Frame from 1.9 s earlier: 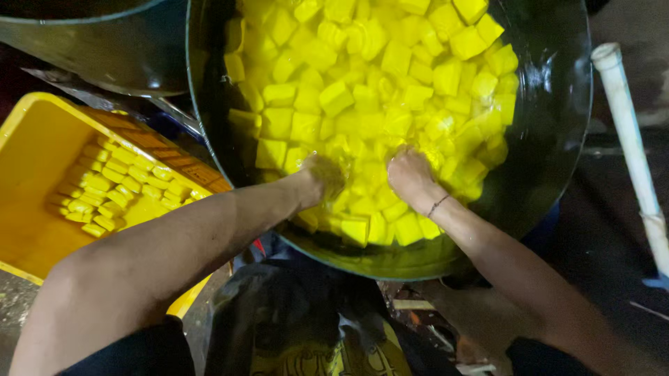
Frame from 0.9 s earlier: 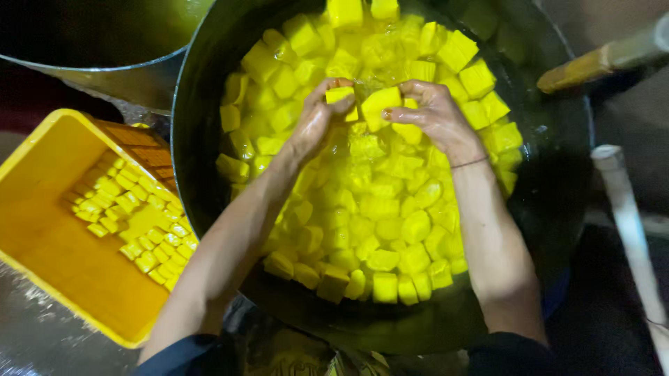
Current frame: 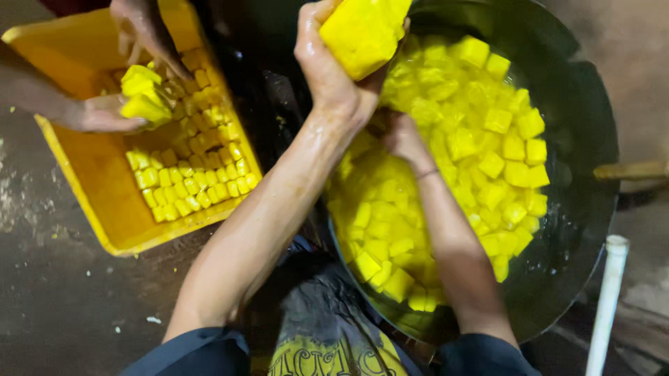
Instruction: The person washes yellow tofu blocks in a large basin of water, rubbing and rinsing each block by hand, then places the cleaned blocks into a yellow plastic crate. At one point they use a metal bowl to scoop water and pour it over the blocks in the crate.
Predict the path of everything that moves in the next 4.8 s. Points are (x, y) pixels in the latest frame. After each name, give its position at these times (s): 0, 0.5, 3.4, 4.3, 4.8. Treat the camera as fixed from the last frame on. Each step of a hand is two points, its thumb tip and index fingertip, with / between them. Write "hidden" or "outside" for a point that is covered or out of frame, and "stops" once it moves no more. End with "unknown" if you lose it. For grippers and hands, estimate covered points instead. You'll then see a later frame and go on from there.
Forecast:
brass-colored metal bowl: hidden (322, 349) (382, 341) (254, 169) (254, 160)
stack of yellow tofu blocks: (364, 33) (265, 167) hidden hidden hidden
left hand: (325, 5)/outside (255, 143)/(271, 133) (344, 257)/(343, 237) (168, 139)/(138, 122) (167, 134)/(151, 116)
right hand: (360, 123)/(356, 103) (254, 181)/(262, 125) (363, 375)/(364, 363) (253, 209)/(257, 206) (238, 176)/(256, 147)

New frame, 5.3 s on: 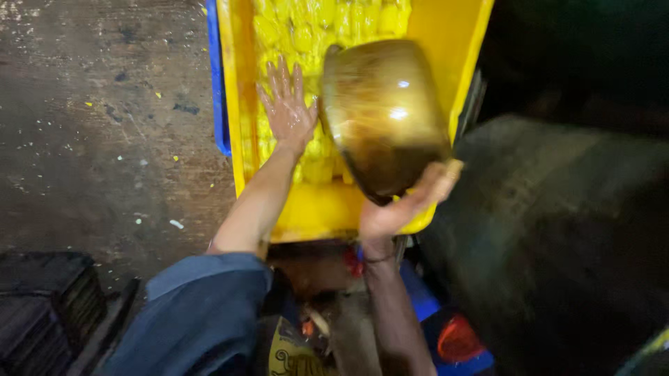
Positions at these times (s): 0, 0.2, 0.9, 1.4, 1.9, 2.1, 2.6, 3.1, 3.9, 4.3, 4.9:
brass-colored metal bowl: (387, 118) (461, 243) (472, 356) (472, 356) (472, 356) (472, 356) (472, 356) (472, 356) (472, 356) (472, 356) hidden
stack of yellow tofu blocks: hidden hidden hidden hidden hidden (591, 283) (621, 265) (657, 244) outside (477, 225) (283, 154)
left hand: (313, 96)/(296, 50) (333, 170)/(324, 139) (352, 177)/(363, 158) (471, 221)/(483, 205) (489, 262)/(485, 260) (541, 257)/(546, 254) (569, 201)/(582, 193) outside outside (461, 178)/(485, 172) (245, 131)/(269, 123)
right hand: (382, 183)/(442, 177) (423, 299)/(457, 314) outside outside (533, 286)/(542, 271) (602, 284)/(602, 268) (615, 211)/(618, 200) outside (608, 237)/(620, 205) (477, 267)/(567, 202) (249, 164)/(273, 141)

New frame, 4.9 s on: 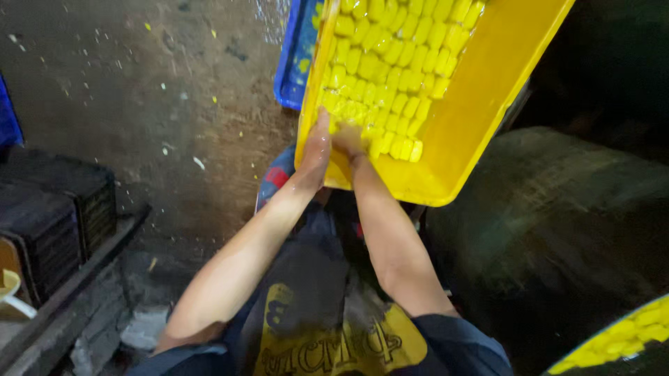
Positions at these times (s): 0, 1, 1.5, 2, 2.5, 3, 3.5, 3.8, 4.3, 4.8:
stack of yellow tofu blocks: hidden hidden hidden (662, 294) (655, 291) outside (468, 209) (369, 122) (370, 142) hidden
left hand: (324, 92)/(340, 90) (475, 257)/(476, 256) (539, 253)/(544, 253) (629, 257)/(636, 252) (664, 250)/outside outside (456, 151)/(482, 156) (334, 95)/(368, 92) (351, 114)/(355, 111) (556, 301)/(578, 299)
right hand: (313, 123)/(335, 107) (492, 297)/(500, 285) (645, 268)/(659, 273) (661, 301)/outside outside (575, 292)/(592, 278) (451, 233)/(504, 178) (351, 114)/(367, 102) (391, 134)/(394, 111) (543, 322)/(555, 319)

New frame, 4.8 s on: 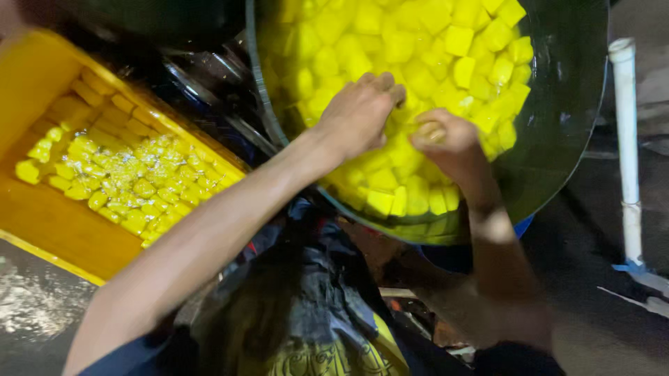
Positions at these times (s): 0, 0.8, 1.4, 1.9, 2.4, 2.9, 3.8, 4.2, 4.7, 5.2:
stack of yellow tofu blocks: hidden hidden outside outside outside (228, 147) (177, 201) hidden hidden hidden
left hand: (376, 125)/(383, 102) (349, 43)/(351, 38) outside outside outside (204, 124)/(212, 110) (144, 221)/(160, 210) (282, 119)/(279, 98) (324, 148)/(327, 145) (319, 87)/(322, 84)
right hand: (404, 143)/(413, 125) outside outside outside outside (221, 185)/(193, 132) (153, 180)/(168, 162) (362, 154)/(368, 131) (390, 170)/(383, 146) (363, 51)/(362, 23)

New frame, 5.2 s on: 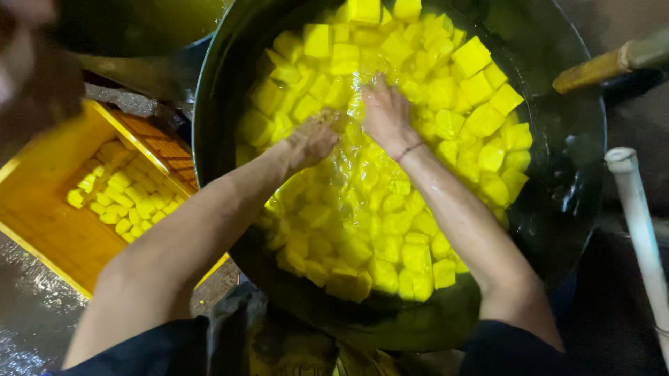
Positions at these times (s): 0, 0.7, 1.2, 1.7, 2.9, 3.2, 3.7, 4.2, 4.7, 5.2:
stack of yellow tofu blocks: hidden (381, 104) (354, 84) (165, 102) (157, 245) hidden hidden hidden hidden hidden
stack of yellow tofu blocks: hidden hidden hidden hidden hidden hidden hidden (416, 133) (351, 86) (386, 98)
left hand: (323, 144)/(328, 141) (360, 76)/(371, 66) (319, 58)/(335, 43) (117, 98)/(132, 67) (197, 259)/(173, 248) (195, 247)/(170, 240) (331, 195)/(333, 186) (344, 151)/(344, 140) (356, 96)/(351, 73) (365, 72)/(378, 67)
right hand: (365, 115)/(364, 90) (393, 113)/(395, 94) (362, 44)/(351, 34) (307, 105)/(300, 90) (118, 261)/(143, 232) (145, 243)/(150, 223) (382, 202)/(389, 180) (411, 127)/(411, 124) (386, 69)/(396, 50) (388, 96)/(394, 82)

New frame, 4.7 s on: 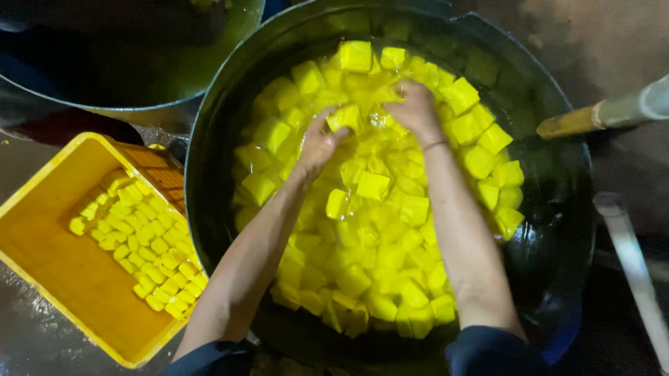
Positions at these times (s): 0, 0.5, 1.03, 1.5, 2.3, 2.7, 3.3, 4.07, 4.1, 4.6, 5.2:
stack of yellow tofu blocks: (346, 119) (380, 133) (313, 86) (184, 193) (171, 259) hidden hidden hidden hidden hidden hidden
stack of yellow tofu blocks: hidden hidden hidden hidden hidden hidden hidden hidden hidden (388, 142) (314, 99)
left hand: (351, 129)/(346, 107) (359, 107)/(372, 102) (276, 78)/(294, 62) (150, 192)/(165, 168) (142, 280)/(168, 266) (161, 266)/(178, 256) (362, 193)/(367, 178) (345, 170)/(359, 152) (346, 169)/(361, 148) (367, 118)/(375, 113) (280, 85)/(300, 68)
right hand: (380, 103)/(390, 85) (381, 132)/(387, 117) (385, 171)/(398, 148) (249, 257)/(245, 215) (167, 256)/(184, 225) (163, 250)/(175, 227) (387, 227)/(396, 211) (368, 105)/(378, 96) (369, 104)/(378, 96) (394, 147)/(393, 132) (330, 94)/(328, 81)

